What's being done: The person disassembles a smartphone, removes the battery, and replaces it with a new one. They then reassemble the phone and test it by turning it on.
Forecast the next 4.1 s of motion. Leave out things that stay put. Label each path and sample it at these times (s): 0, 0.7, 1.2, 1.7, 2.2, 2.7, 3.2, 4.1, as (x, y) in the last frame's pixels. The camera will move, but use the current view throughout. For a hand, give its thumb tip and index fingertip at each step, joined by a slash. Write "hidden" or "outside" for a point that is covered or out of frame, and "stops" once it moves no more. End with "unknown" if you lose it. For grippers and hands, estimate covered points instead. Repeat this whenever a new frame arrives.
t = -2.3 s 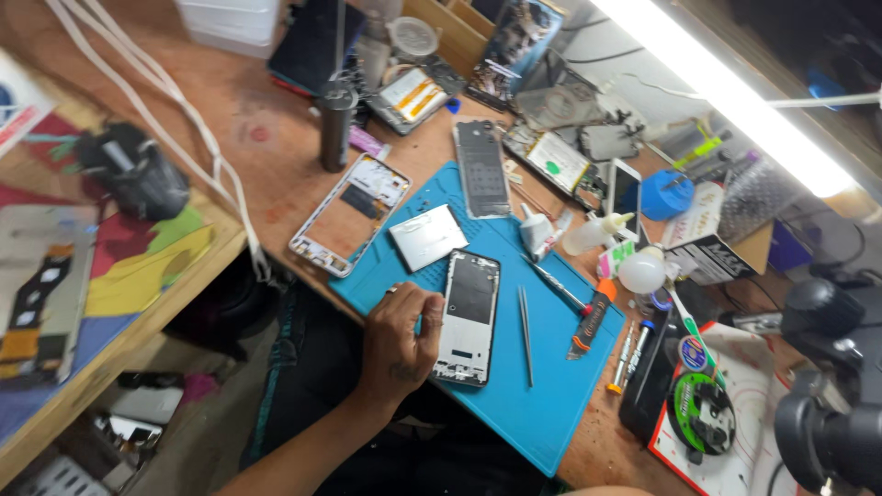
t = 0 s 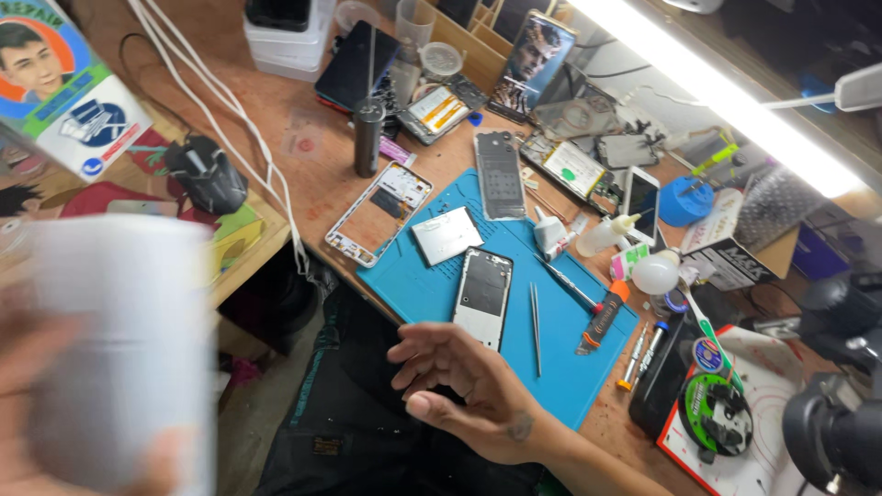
translucent plastic case: (121, 355) (602, 391) (596, 411) (586, 417) (585, 415) (607, 420) stops
left hand: (179, 367)/(91, 274) (606, 412)/(591, 346) (576, 410)/(556, 412) (565, 421)/(545, 418) (567, 418)/(546, 417) (571, 396)/(564, 366) (580, 374)/(565, 351) (588, 340)/(576, 310)
right hand: (419, 402)/(407, 340) (618, 409)/(650, 358) (629, 404)/(627, 354) (559, 465)/(643, 358) (551, 459)/(625, 358) (641, 467)/(645, 371) (644, 466)/(649, 373) (650, 465)/(652, 379)

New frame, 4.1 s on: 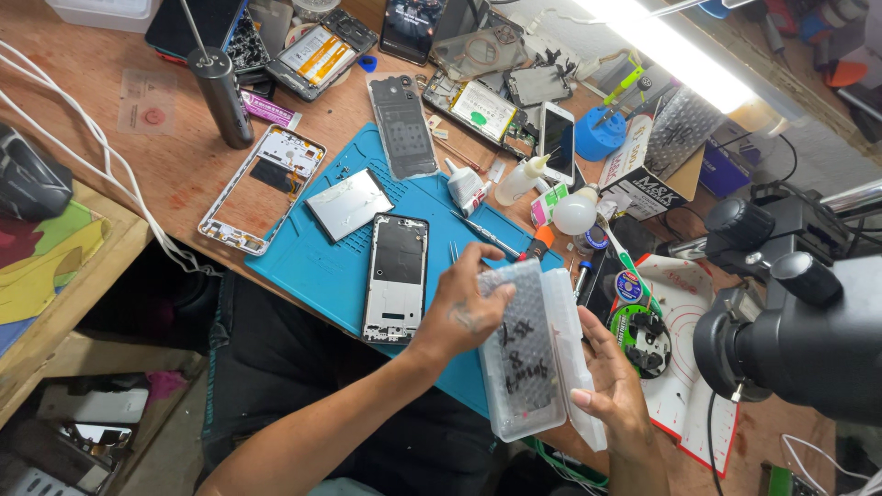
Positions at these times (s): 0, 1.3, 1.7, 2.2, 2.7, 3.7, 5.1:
translucent plastic case: (540, 355) (533, 347) (486, 328) (275, 278) (81, 93) (102, 95) (102, 95)
bubble wrap sleeve with black writing: (520, 344) (471, 194) (467, 191) (467, 191) (467, 191) (474, 189) (479, 226)
left hand: (512, 286)/(498, 257) (484, 221)/(443, 175) (472, 368)/(488, 338) (259, 304)/(291, 277) (190, 317)/(208, 297) (445, 167)/(398, 142) (444, 197)/(448, 193)
right hand: (578, 395)/(578, 312) (509, 396)/(555, 310) (477, 407)/(496, 297) (296, 381)/(266, 245) (72, 144)/(87, 51) (494, 266)/(490, 247) (543, 266)/(531, 255)

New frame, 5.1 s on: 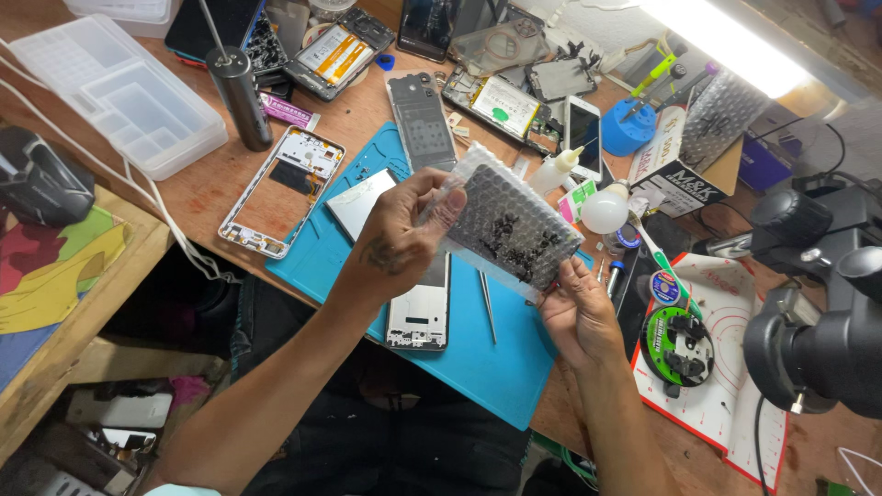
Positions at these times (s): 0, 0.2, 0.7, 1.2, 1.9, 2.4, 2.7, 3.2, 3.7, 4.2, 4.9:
bubble wrap sleeve with black writing: (504, 223) (510, 225) (420, 213) (336, 124) (357, 79) stops
replacement phone screen with orange flex cable: (513, 227) (517, 229) (527, 250) (538, 256) (529, 265) (545, 314) (530, 364) (553, 301) (535, 291) (518, 301) (535, 306)
left hand: (468, 192)/(471, 188) (470, 197)/(473, 192) (350, 188)/(366, 185) (294, 169)/(276, 147) (354, 119)/(322, 100) (433, 235)/(461, 230) (521, 359)/(545, 343) (551, 354)/(491, 254) (533, 354)/(468, 248) (399, 301)/(368, 267) (407, 266)/(397, 258)
right hand: (572, 265)/(558, 253) (576, 265)/(562, 257) (591, 263)/(581, 251) (599, 265)/(587, 247) (594, 266)/(582, 252) (606, 279)/(589, 267) (589, 307)/(575, 303) (581, 337)/(538, 285) (568, 293)/(504, 269) (569, 294)/(487, 279) (568, 302)/(505, 288)

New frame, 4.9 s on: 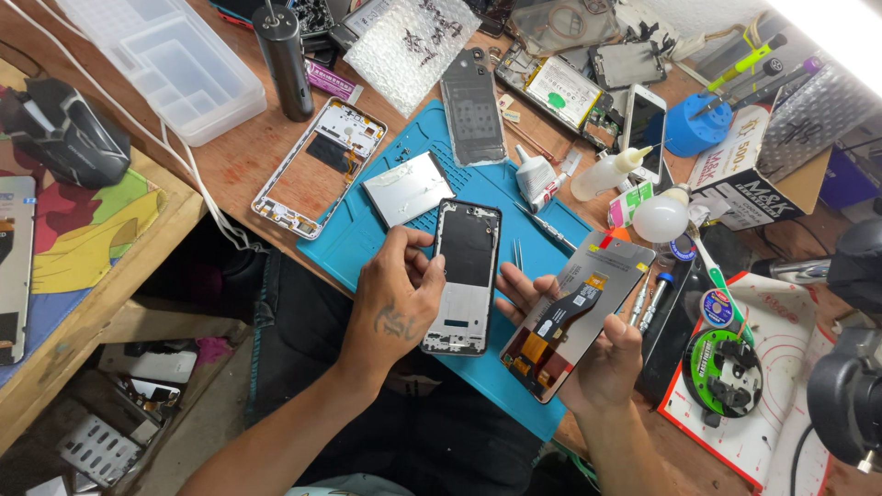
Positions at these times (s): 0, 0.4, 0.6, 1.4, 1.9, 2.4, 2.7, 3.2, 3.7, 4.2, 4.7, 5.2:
replacement phone screen with orange flex cable: (577, 316) (568, 318) (568, 318) (567, 309) (569, 306) (567, 310) (564, 313) (562, 314) (563, 314) (560, 315) (563, 314) (509, 302)
black and silver phone midframe: (460, 277) (457, 280) (457, 282) (462, 279) (462, 279) (459, 279) (456, 292) (453, 307) stops
left hand: (444, 259)/(433, 248) (439, 234)/(425, 248) (437, 236)/(422, 247) (372, 240)/(331, 269) (406, 297)/(412, 266) (448, 216)/(432, 204) (442, 230)/(427, 220) (424, 230)/(418, 212) (428, 233)/(418, 218) (428, 230)/(427, 209) (491, 335)/(463, 247) (492, 377)/(471, 271)
right hand: (616, 317)/(545, 291) (608, 326)/(532, 285) (616, 332)/(532, 285) (593, 314)/(533, 278) (597, 311)/(536, 276) (596, 316)/(530, 277) (586, 320)/(529, 280) (583, 322)/(525, 283) (582, 321)/(523, 283) (576, 323)/(520, 282) (602, 322)/(528, 275) (533, 333)/(519, 302)

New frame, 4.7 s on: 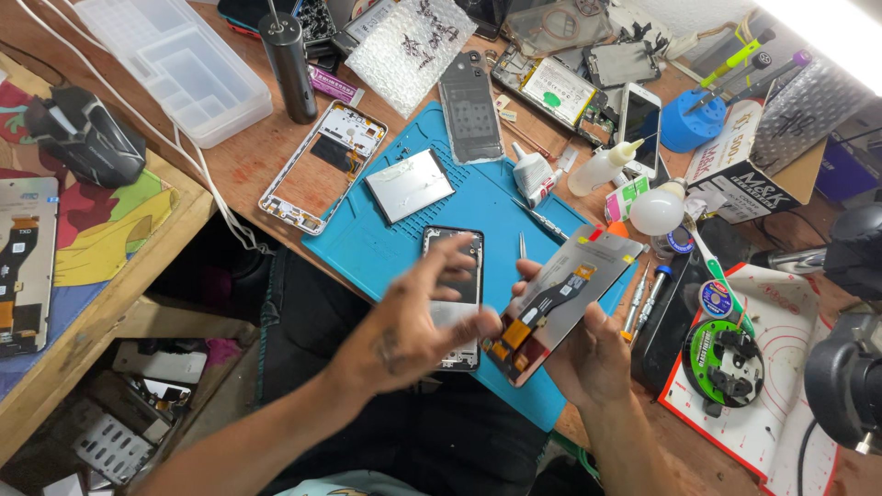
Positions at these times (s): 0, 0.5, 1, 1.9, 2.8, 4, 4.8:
replacement phone screen with orange flex cable: (562, 304) (509, 293) (398, 232) (406, 226) (385, 222) (380, 232) (404, 239)
metal tweezers: (522, 248) (522, 248) (531, 270) (457, 236) (472, 237) (516, 258) (530, 260)
left hand: (489, 319)/(463, 241) (492, 362)/(472, 265) (416, 260)/(409, 222) (422, 245)/(411, 224) (402, 237)/(401, 215) (406, 253)/(392, 223) (429, 273)/(414, 229)
right hand: (599, 310)/(528, 269) (531, 321)/(519, 294) (532, 282)/(544, 279) (479, 253)/(454, 232) (490, 247)/(468, 236) (529, 270)/(520, 245) (526, 261)/(530, 240)

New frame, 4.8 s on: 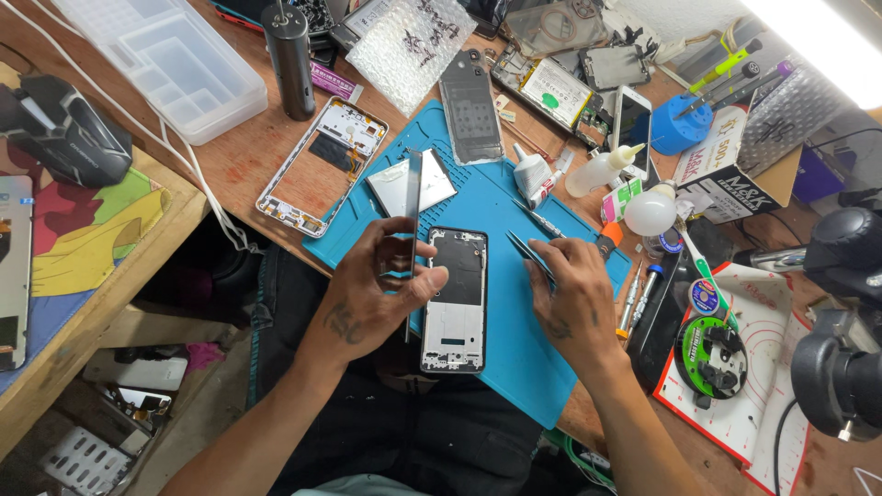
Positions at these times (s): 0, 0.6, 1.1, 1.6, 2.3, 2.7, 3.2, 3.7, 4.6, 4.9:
replacement phone screen with orange flex cable: (411, 241) (476, 246) (543, 241) (580, 256) (557, 262) (567, 261) (564, 257) (568, 262) (577, 276) (595, 273)
black and silver phone midframe: (455, 300) (455, 300) (455, 300) (455, 300) (472, 307) (489, 306) (430, 242) (414, 214) (507, 261) (521, 270)
left hand: (440, 276)/(418, 230) (518, 291)/(490, 229) (573, 301)/(522, 254) (436, 271)/(413, 242) (465, 277)/(460, 246) (488, 298)/(487, 256) (401, 231)/(433, 190) (397, 228)/(413, 148) (509, 317)/(509, 202) (522, 330)/(525, 213)
right hand: (528, 262)/(532, 241) (560, 277)/(541, 254) (538, 326)/(529, 246) (577, 296)/(533, 237) (568, 298)/(511, 250) (585, 301)/(519, 243) (533, 337)/(547, 238) (532, 345)/(553, 254) (516, 347)/(557, 247) (508, 343)/(548, 274)

